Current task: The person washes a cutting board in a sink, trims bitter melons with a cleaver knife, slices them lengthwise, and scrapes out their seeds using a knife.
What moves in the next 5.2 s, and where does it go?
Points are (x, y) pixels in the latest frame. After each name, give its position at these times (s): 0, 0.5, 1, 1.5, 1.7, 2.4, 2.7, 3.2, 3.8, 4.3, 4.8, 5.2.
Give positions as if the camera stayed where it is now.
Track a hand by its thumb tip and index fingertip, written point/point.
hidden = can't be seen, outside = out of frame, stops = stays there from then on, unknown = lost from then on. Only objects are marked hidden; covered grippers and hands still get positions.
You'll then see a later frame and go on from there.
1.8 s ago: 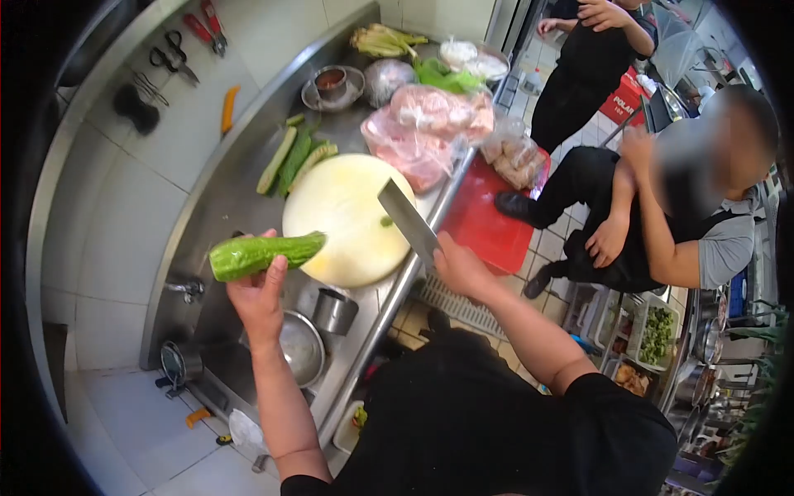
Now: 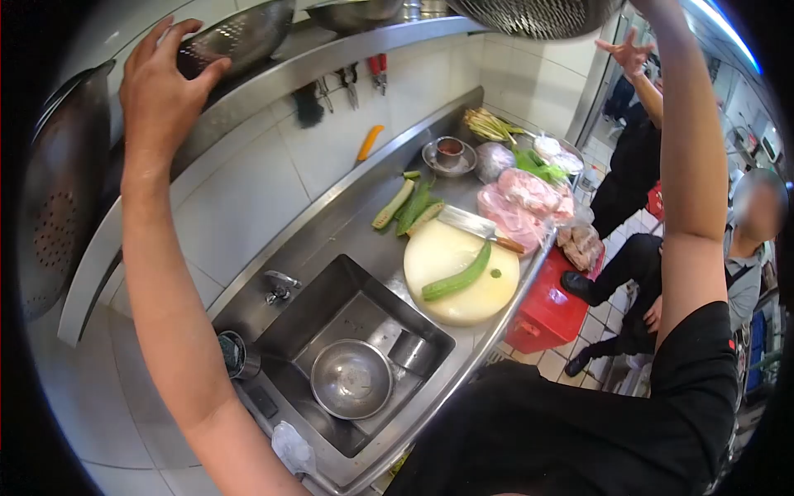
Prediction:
cleaver with wooden handle: (474, 224) (474, 224) (499, 212) (527, 228) (530, 227) (552, 238) (557, 255) (533, 248) (524, 270) stops
green bitter melon: (462, 278) (462, 278) (474, 268) (466, 279) (466, 279) (445, 277) stops
perforated steel colander: (536, 12) (602, 112) (619, 148) (619, 148) (619, 148) hidden hidden hidden hidden hidden hidden hidden
small bitter melon end pieces: (495, 273) (495, 273) (495, 273) (495, 273) (495, 273) (495, 273) (486, 270) (465, 302) (440, 349) (426, 370) hidden hidden
left hand: (215, 55)/(197, 18) (232, 62)/(197, 3) (477, 267)/(470, 247) (481, 284)/(481, 264) (482, 282)/(482, 264) (491, 257)/(486, 240) (497, 275)/(497, 267) (479, 305)/(472, 296) (438, 331)/(438, 335) (442, 368)/(434, 375) (412, 466)/(392, 457) (449, 288)/(441, 269)

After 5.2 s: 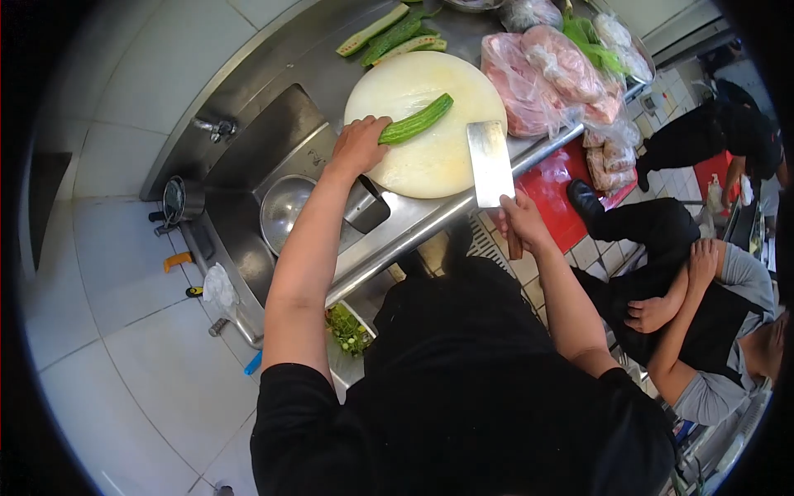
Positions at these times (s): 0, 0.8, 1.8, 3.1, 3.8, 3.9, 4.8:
cleaver with wooden handle: (491, 166) (506, 167) (504, 103) (455, 132) (438, 148) (439, 149) (415, 194)
green bitter melon: (402, 129) (430, 128) (441, 127) (441, 127) (436, 129) stops
left hand: (390, 147)/(389, 119) (439, 138)/(432, 115) (430, 139)/(432, 122) (428, 137)/(434, 124) (400, 172)/(399, 160) stops
right hand: (504, 197)/(501, 201) (521, 195)/(517, 199) (514, 126)/(510, 129) (465, 157)/(469, 164) (454, 174)/(455, 177) (454, 176)/(453, 180) (432, 221)/(433, 224)

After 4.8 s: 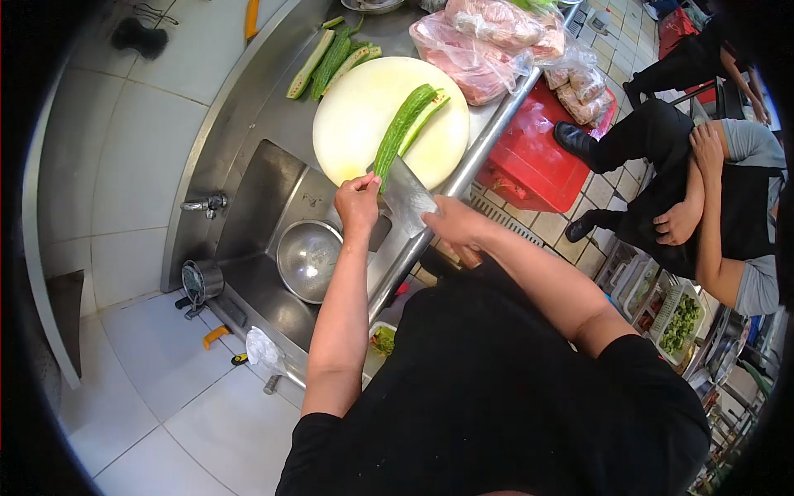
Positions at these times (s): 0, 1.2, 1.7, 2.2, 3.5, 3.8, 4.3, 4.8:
cleaver with wooden handle: (407, 198) (484, 143) (419, 79) (410, 79) stops
green bitter melon: (396, 134) (368, 109) (282, 93) (307, 72) stops
left hand: (378, 179)/(372, 173) (338, 123)/(320, 114) (276, 120)/(276, 117) (303, 91)/(279, 80) (306, 219)/(299, 217) (306, 224)/(299, 223) (311, 243)/(303, 239) (314, 248)/(304, 242)
right hand: (425, 216)/(429, 218) (515, 171)/(514, 165) (459, 105)/(438, 87) outside (517, 17)/(525, 19) (530, 20)/(532, 21) (528, 11)/(533, 14) (533, 20)/(534, 19)

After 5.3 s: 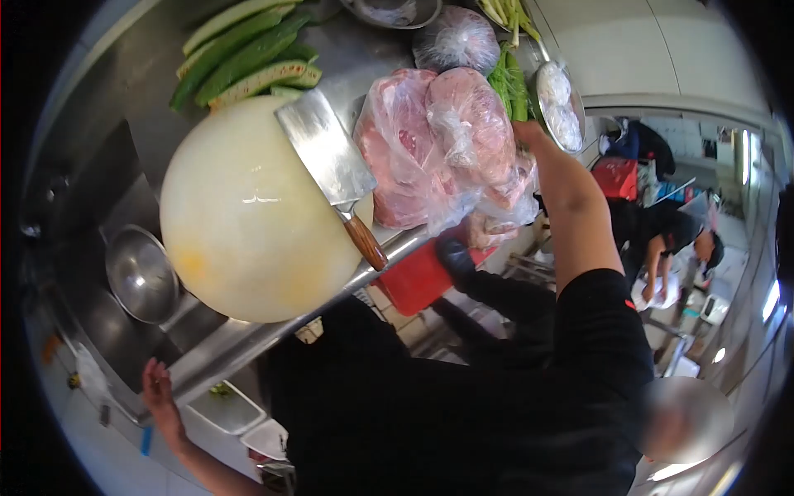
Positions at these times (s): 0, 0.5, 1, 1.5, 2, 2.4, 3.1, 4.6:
cleaver with wooden handle: (328, 153) (328, 153) (328, 153) (328, 153) (328, 153) (328, 153) (328, 153) (360, 185)
green bitter melon: (515, 89) (517, 86) (518, 92) (525, 101) (517, 87) (531, 102) (493, 257) (131, 365)
left hand: (163, 375)/(155, 361) (146, 383)/(138, 369) (148, 361)/(140, 347) (151, 370)/(144, 356) (156, 374)/(149, 359) (148, 379)/(137, 361) (185, 351)/(170, 324) (156, 393)/(132, 362)
right hand: (506, 131)/(514, 132) (508, 114)/(526, 114) (530, 102)/(526, 108) (520, 123)/(524, 128) (507, 108)/(520, 119) (544, 106)/(545, 113) (597, 248)/(578, 219) (385, 259)/(388, 224)

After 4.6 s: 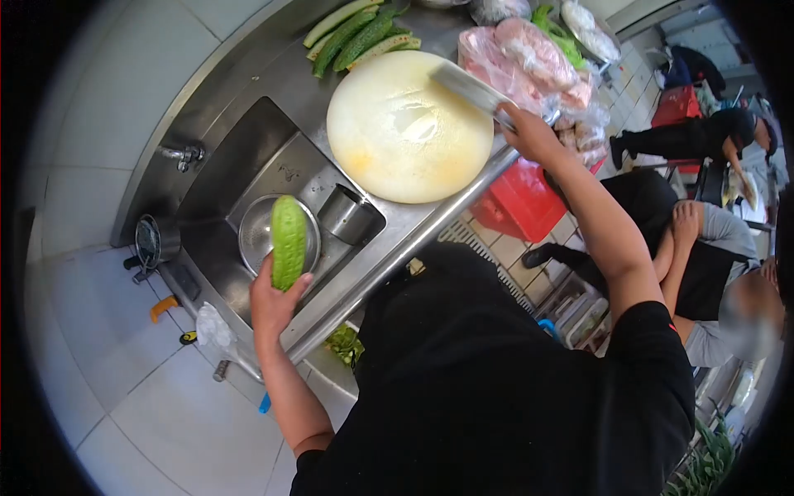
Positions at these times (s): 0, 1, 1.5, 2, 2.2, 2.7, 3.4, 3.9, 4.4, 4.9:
cleaver with wooden handle: (474, 91) (490, 112) (348, 141) (462, 129) (480, 144) (463, 133) (469, 155) (486, 143) (438, 144) (463, 170)
green bitter melon: (288, 246) (242, 350) (271, 278) (331, 230) (375, 152) (385, 148) (382, 149) (366, 175) (363, 186) (340, 165)
left hand: (309, 277)/(286, 253) (257, 361)/(253, 352) (287, 303)/(269, 286) (351, 242)/(333, 212) (400, 164)/(400, 138) (430, 157)/(432, 134) (425, 165)/(430, 138) (330, 211)/(316, 169) (322, 217)/(314, 181) (311, 207)/(292, 177)
right hand: (506, 134)/(501, 109) (524, 135)/(519, 118) (390, 160)/(385, 142) (477, 166)/(474, 156) (493, 180)/(488, 166) (487, 184)/(492, 173) (495, 196)/(498, 184) (506, 189)/(511, 178) (472, 201)/(478, 191) (490, 212)/(493, 202)

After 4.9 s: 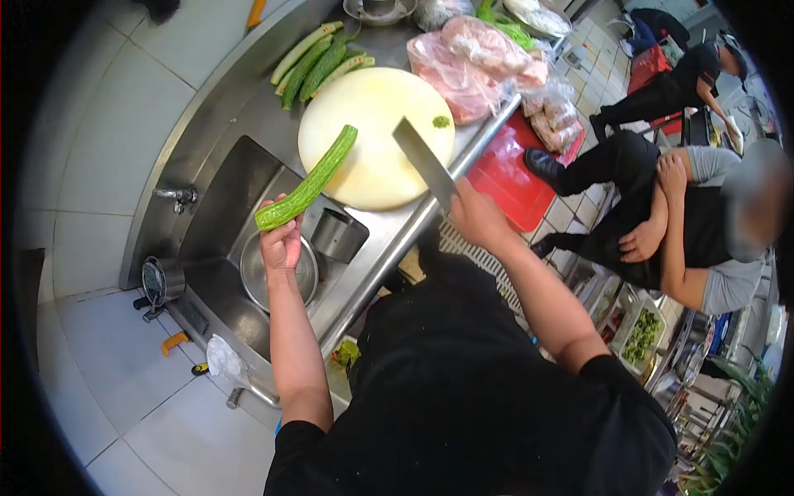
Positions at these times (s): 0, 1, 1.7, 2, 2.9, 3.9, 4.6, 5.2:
cleaver with wooden handle: (427, 166) (461, 131) (441, 154) (446, 160) (452, 174) (456, 186) (456, 188) (470, 154)
green bitter melon: (314, 184) (350, 121) (350, 121) (350, 121) (350, 121) (355, 124) (381, 143) (381, 144)
small bitter melon end pieces: (440, 122) (414, 145) (364, 178) (350, 245) (330, 398) hidden hidden hidden
left hand: (292, 225)/(272, 201) (420, 153)/(411, 127) (376, 183)/(372, 178) (369, 201)/(363, 192) (335, 398)/(326, 395) (382, 167)/(363, 143) (390, 162)/(384, 133) (381, 151)/(376, 141)
right hand: (459, 199)/(462, 190) (484, 159)/(486, 155) (466, 178)/(467, 175) (465, 183)/(465, 178) (473, 197)/(472, 198) (473, 214)/(472, 215) (472, 217)/(471, 220) (475, 187)/(472, 186)

